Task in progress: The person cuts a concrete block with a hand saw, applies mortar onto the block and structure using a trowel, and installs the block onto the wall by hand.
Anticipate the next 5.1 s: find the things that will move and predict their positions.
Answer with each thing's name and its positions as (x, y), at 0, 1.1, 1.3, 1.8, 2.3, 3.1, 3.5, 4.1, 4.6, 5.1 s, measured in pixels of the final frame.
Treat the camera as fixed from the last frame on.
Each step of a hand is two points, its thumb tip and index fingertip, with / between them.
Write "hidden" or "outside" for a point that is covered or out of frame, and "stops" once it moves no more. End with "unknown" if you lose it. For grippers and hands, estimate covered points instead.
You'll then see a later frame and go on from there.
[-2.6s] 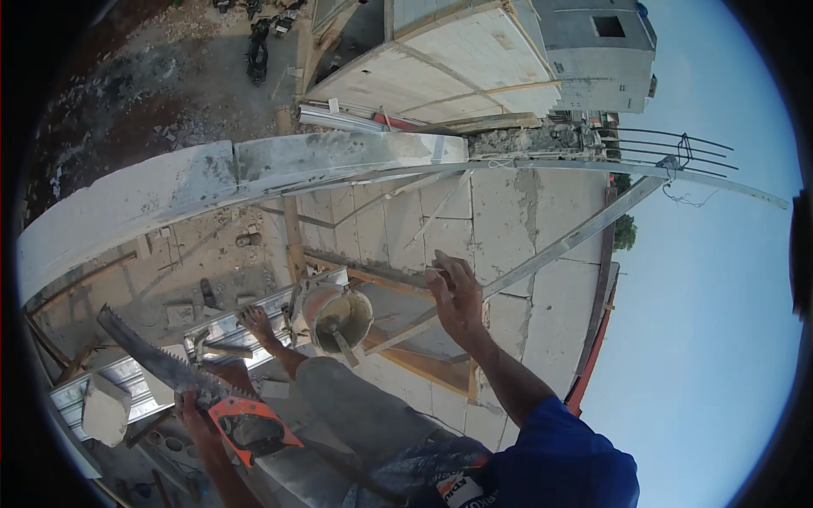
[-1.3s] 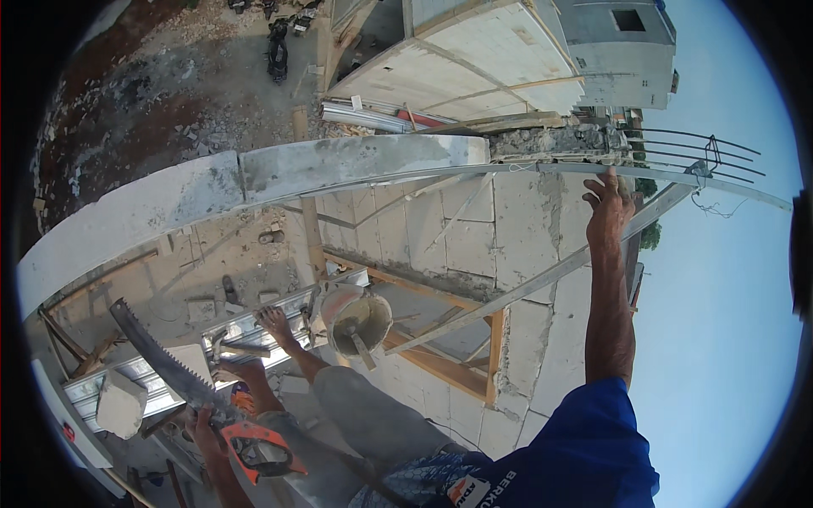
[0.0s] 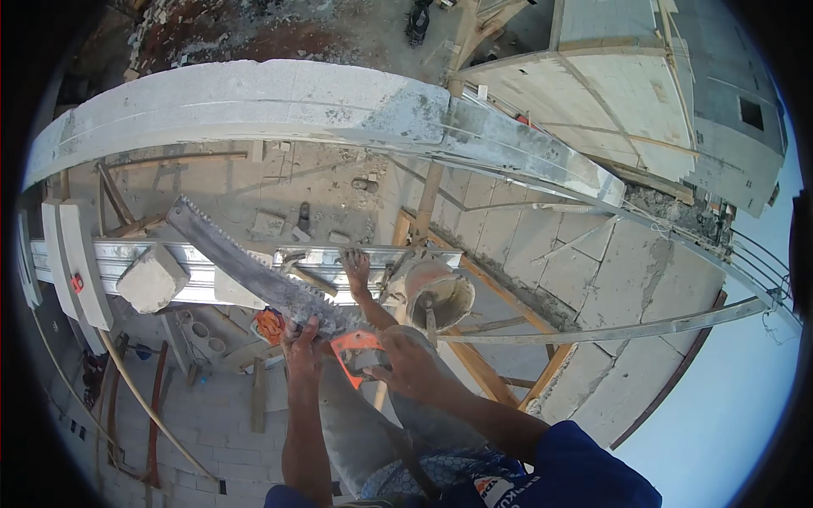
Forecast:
hand saw with orange handle: (286, 295) (262, 225) (203, 233) (189, 249) (165, 271) (165, 271) (165, 271) (165, 271) hidden hidden
square-cut white concrete block: (241, 282) (241, 282) (241, 282) (241, 282) (240, 276) (284, 282) (315, 297) (291, 289) (214, 277) (260, 284)
left hand: (312, 319)/(304, 307) (245, 320)/(248, 319) (259, 323)/(262, 322) (241, 306)/(247, 310) (235, 288)/(240, 289) (256, 294)/(272, 288) (282, 317)/(288, 299) (250, 313)/(255, 291) (179, 279)/(183, 270) (227, 292)/(222, 273)
right hand: (373, 366)/(380, 332) (337, 230)/(335, 217) (261, 222)/(259, 210) (187, 251)/(186, 235) (237, 250)/(247, 237) (304, 266)/(314, 257) (352, 259)/(350, 269) (396, 290)/(387, 292) (429, 355)/(441, 348) (421, 322)/(429, 320)

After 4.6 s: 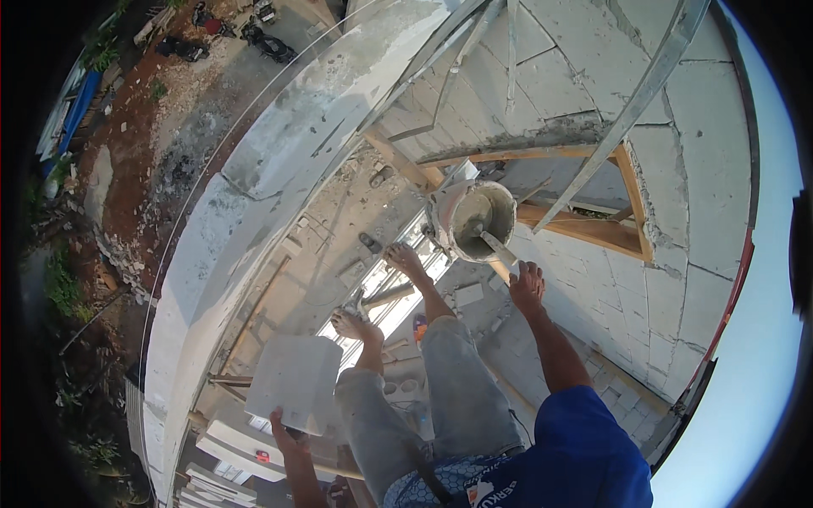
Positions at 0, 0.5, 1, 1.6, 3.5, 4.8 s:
square-cut white concrete block: (295, 384) (320, 361) (337, 356) (345, 359) (352, 352) (341, 386)
mortar trowel with wooden handle: (488, 239) (481, 236) (500, 215) (495, 213) (480, 238) (452, 92)
left hand: (276, 405)/(281, 395) (298, 390)/(298, 376) (315, 386)/(312, 370) (320, 384)/(317, 370) (330, 379)/(328, 370) (326, 410)/(319, 395)
right hand: (513, 273)/(518, 258) (489, 248)/(495, 239) (506, 235)/(509, 229) (493, 230)/(497, 222) (483, 260)/(488, 251) (451, 150)/(462, 140)

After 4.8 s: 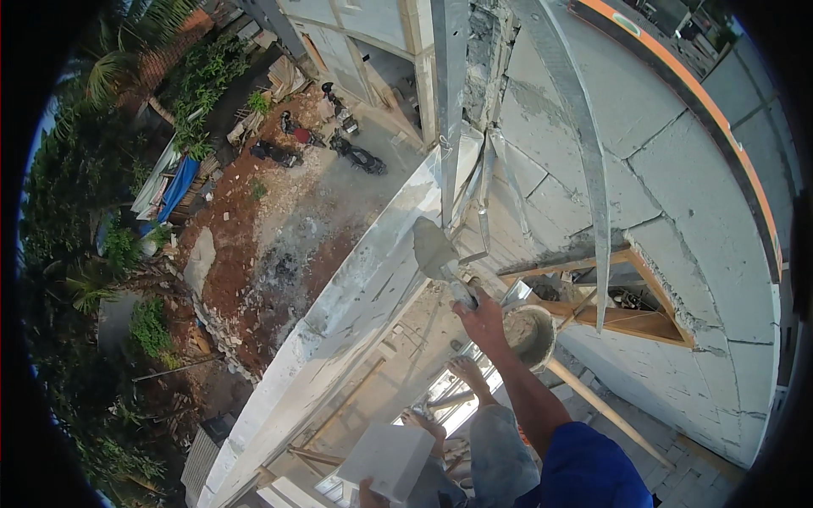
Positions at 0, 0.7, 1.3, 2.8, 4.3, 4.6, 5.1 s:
square-cut white concrete block: (386, 462) (397, 457) (403, 455) (391, 424) (394, 427) stops
mortar trowel with wooden handle: (443, 264) (429, 160) (417, 194) (532, 343) (491, 154) (483, 150) (485, 145)
left hand: (370, 477)/(371, 467) (387, 495)/(380, 478) (393, 484)/(377, 465) (383, 446)/(358, 433) (394, 446)/(365, 436) stops
right hand: (454, 303)/(470, 289) (422, 162)/(414, 168) (427, 187)/(410, 193) (532, 362)/(539, 354) (504, 162)/(494, 144) (497, 156)/(479, 141) (499, 150)/(486, 133)

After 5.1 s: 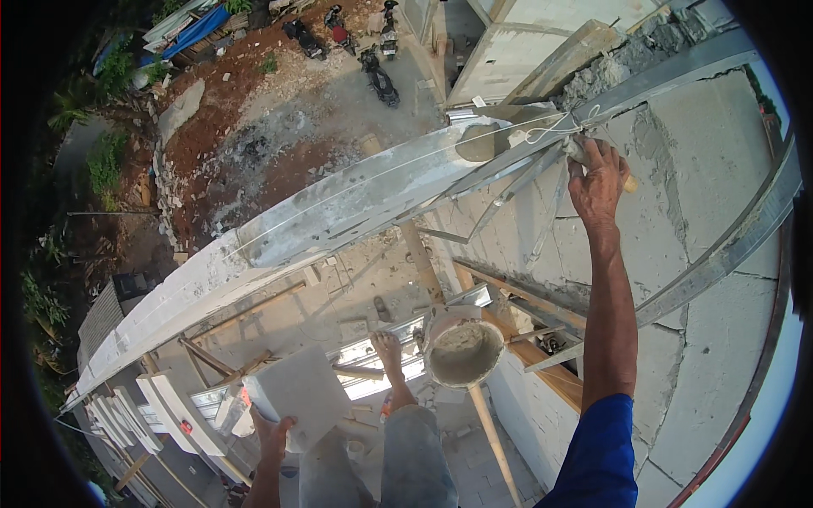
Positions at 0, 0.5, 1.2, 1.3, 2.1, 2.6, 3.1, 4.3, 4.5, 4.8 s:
square-cut white concrete block: (297, 395) (299, 395) (290, 388) (288, 387) (304, 351) (329, 355) (344, 342) (345, 347) (343, 347) (353, 359)
mortar trowel with wooden handle: (569, 145) (575, 141) (584, 157) (591, 164) (479, 364) (473, 353) (464, 356) (458, 368) (458, 369) (463, 377)
left hand: (292, 420)/(263, 394) (294, 419)/(268, 395) (282, 412)/(258, 385) (280, 411)/(256, 384) (307, 387)/(270, 350) (315, 391)/(289, 347) (322, 376)/(302, 334) (316, 347)/(318, 338) (305, 351)/(316, 342) (303, 353)/(330, 344)
right hand: (579, 161)/(580, 134) (580, 157)/(576, 128) (590, 180)/(594, 158) (593, 189)/(602, 169) (478, 380)/(478, 387) (472, 371)/(480, 368) (456, 366)/(464, 360) (467, 384)/(466, 376) (457, 387)/(462, 381) (462, 397)/(463, 394)

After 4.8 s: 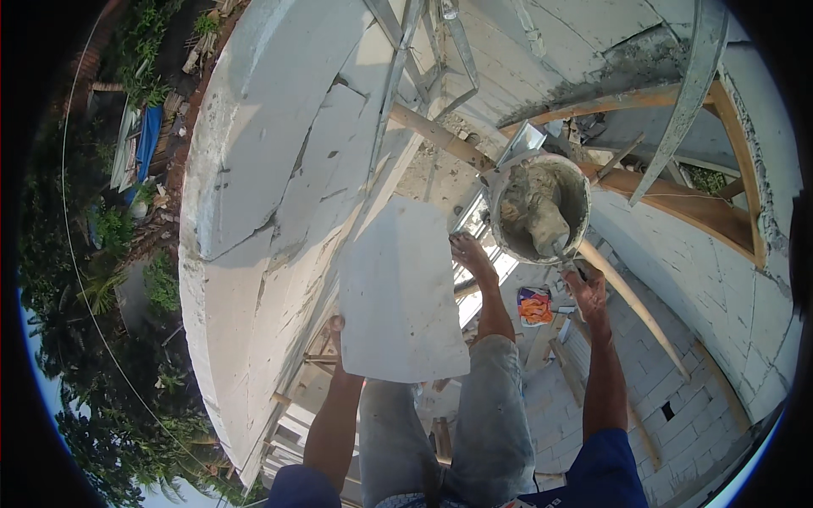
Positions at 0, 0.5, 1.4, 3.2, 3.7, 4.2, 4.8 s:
square-cut white concrete block: (401, 290) (472, 265) (485, 294) hidden hidden (446, 216) (490, 172)
mortar trowel with wooden handle: (555, 244) (682, 290) (681, 299) (567, 208) (546, 219) (601, 247) (719, 345)
left hand: (337, 316)/(366, 287) (367, 295)/(426, 256) (335, 327)/(431, 276) unknown
right hand: (565, 271)/(566, 266) (660, 365)/(672, 336) (661, 292)/(697, 293) (577, 246)/(584, 232) (534, 240)/(541, 232) (610, 297)/(617, 276) (684, 459)/(731, 421)

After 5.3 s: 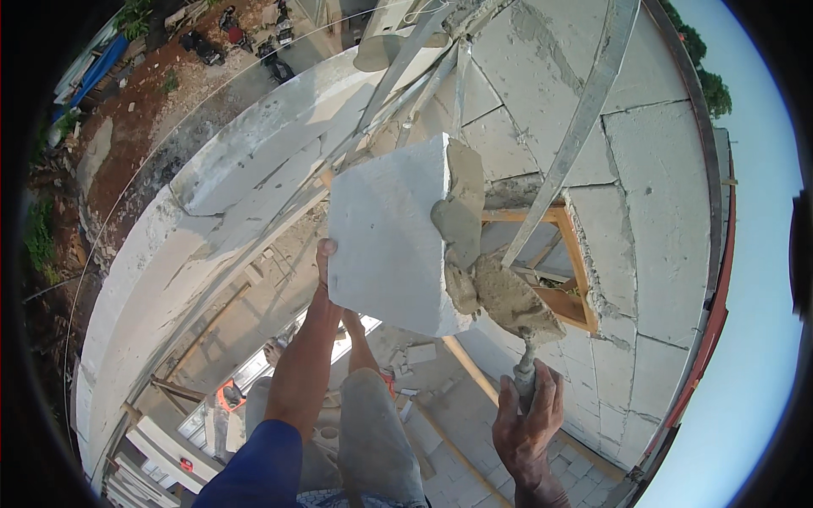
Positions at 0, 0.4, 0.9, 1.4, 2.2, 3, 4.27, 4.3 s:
square-cut white concrete block: (404, 237) (406, 229) (400, 205) (405, 207) (402, 286) (380, 318) (348, 285) (347, 283)
mortar trowel with wooden handle: (523, 324) (519, 338) (489, 284) (517, 335) (508, 283) (489, 276) (416, 288) (416, 292)
left hand: (332, 240)/(367, 219) (333, 230)/(370, 211) (333, 239)/(363, 214) (331, 237)/(358, 213) (334, 263)/(376, 241) (320, 277)/(358, 264) (285, 283)/(320, 265) (283, 284)/(320, 266)
right hand: (503, 384)/(534, 361) (499, 373)/(530, 355) (463, 319)/(493, 306) (487, 358)/(512, 346) (550, 312)/(545, 284) (529, 288)/(513, 266) (407, 316)/(413, 312) (408, 317)/(413, 313)

